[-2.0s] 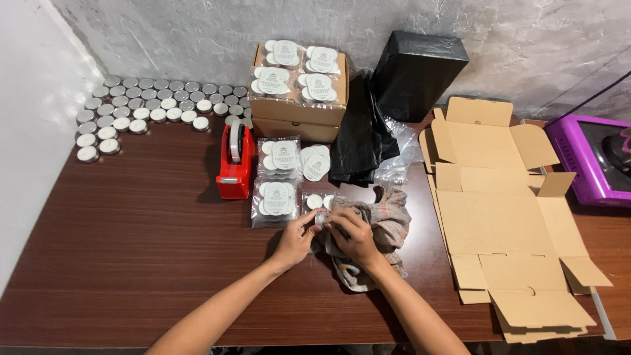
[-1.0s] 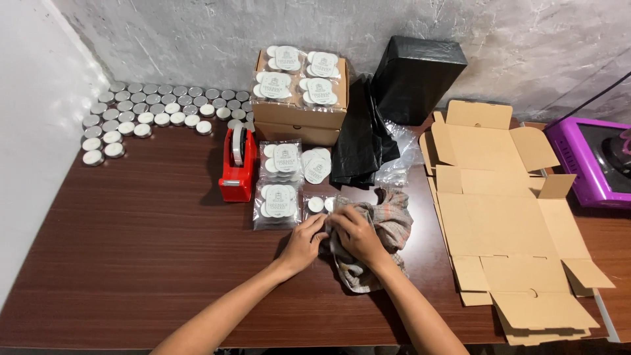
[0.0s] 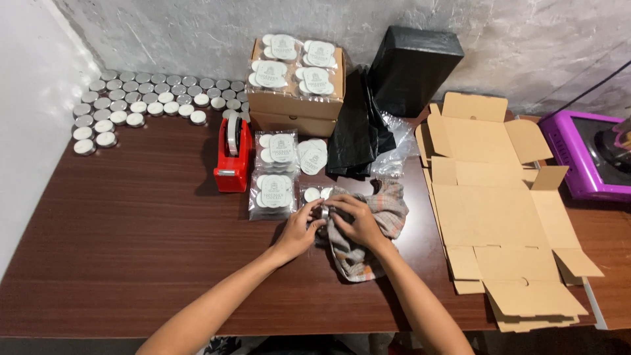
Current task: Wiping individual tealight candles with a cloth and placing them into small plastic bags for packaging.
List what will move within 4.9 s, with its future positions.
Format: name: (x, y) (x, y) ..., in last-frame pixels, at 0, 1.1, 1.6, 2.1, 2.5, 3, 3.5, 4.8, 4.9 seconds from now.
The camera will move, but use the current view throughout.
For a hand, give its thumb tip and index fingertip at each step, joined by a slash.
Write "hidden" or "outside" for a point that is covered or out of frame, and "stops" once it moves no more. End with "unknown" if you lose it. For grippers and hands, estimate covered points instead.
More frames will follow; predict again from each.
right hand: (329, 212)/(324, 203) (329, 216)/(326, 217) (330, 214)/(325, 215) (327, 219)/(322, 219) (329, 224)/(329, 223) (335, 213)/(331, 208) (331, 217)/(325, 212) (327, 226)/(324, 222) (326, 227)/(325, 224)

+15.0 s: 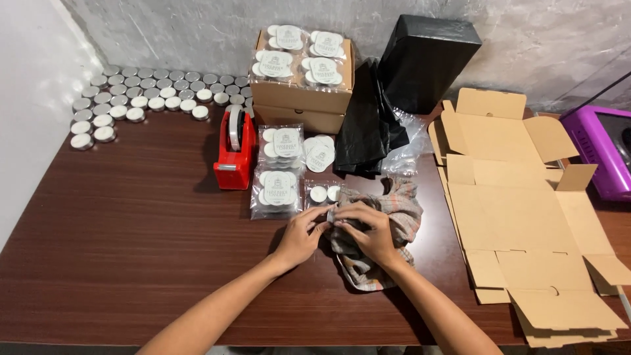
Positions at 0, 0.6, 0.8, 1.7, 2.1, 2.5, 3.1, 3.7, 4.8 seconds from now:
right hand: (336, 220)/(332, 215) (337, 216)/(333, 214) (339, 213)/(333, 210) (338, 212)/(336, 206) (334, 217)/(332, 214) (335, 224)/(337, 226) (338, 217)/(332, 211) (332, 232)/(333, 227) (335, 229)/(335, 227)

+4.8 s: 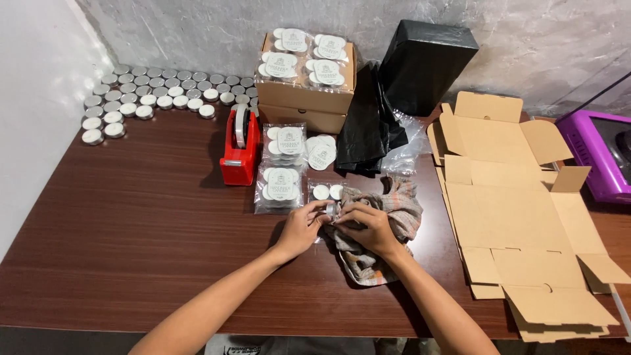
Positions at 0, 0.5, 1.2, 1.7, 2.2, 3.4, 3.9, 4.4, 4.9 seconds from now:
gray plaid cloth: (389, 225) (388, 227) (389, 226) (389, 226) (390, 226) (405, 230) stops
white tealight candle in metal cup: (330, 210) (335, 214) (333, 213) (330, 212) (333, 213) (328, 217) (336, 216) (343, 211) (342, 214)
small clear plastic bag with candles: (325, 198) (325, 198) (325, 198) (325, 198) (325, 198) (325, 198) (325, 198) (329, 212) (326, 213)
left hand: (332, 215)/(333, 201) (332, 219)/(334, 208) (334, 219)/(335, 207) (331, 218)/(335, 203) (329, 219)/(336, 204) (333, 225)/(334, 203) (325, 233)/(330, 208) (321, 231)/(317, 228) (320, 230)/(317, 226)
right hand: (336, 224)/(337, 221) (338, 210)/(338, 209) (338, 210)/(334, 212) (336, 217)/(334, 217) (336, 220)/(334, 220) (358, 220)/(362, 206) (343, 224)/(345, 222) (349, 217)/(353, 213) (348, 222)/(351, 215)

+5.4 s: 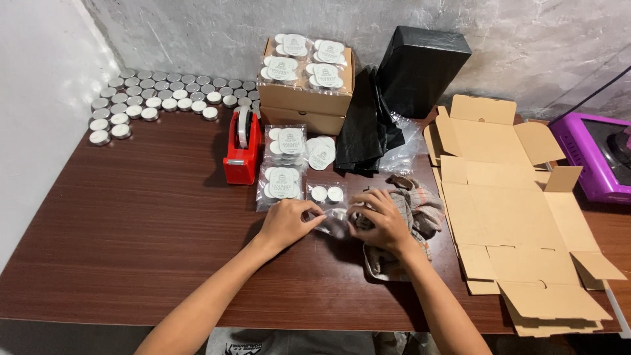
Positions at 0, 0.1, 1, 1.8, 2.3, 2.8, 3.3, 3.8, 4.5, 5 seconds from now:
gray plaid cloth: (402, 227) (402, 227) (402, 227) (402, 227) (402, 227) (402, 227) (402, 227) (399, 229) (386, 227) (394, 221)
white tealight candle in metal cup: (352, 218) (349, 227) (334, 219) (331, 203) (337, 209) (334, 211) (333, 209) (333, 209) (333, 209) hidden
white tealight candle in metal cup: (120, 131) (120, 131) (120, 131) (120, 131) (120, 131) (120, 131) (117, 134) (184, 174) (311, 196) (338, 211)
left hand: (321, 219)/(321, 215) (321, 217)/(321, 214) (322, 225)/(325, 220) (318, 235)/(317, 229) (322, 246)/(321, 234) (186, 136)/(181, 142) (141, 144)/(124, 133) (194, 179)/(187, 163) (316, 212)/(315, 190) (345, 221)/(340, 202)
right hand: (347, 220)/(348, 216) (342, 229)/(344, 222) (338, 226)/(345, 233) (333, 226)/(339, 226) (329, 228)/(324, 212) (329, 233)/(333, 213) (324, 234)/(327, 207) (360, 230)/(362, 194) (361, 203)/(359, 192) (347, 209)/(339, 200)

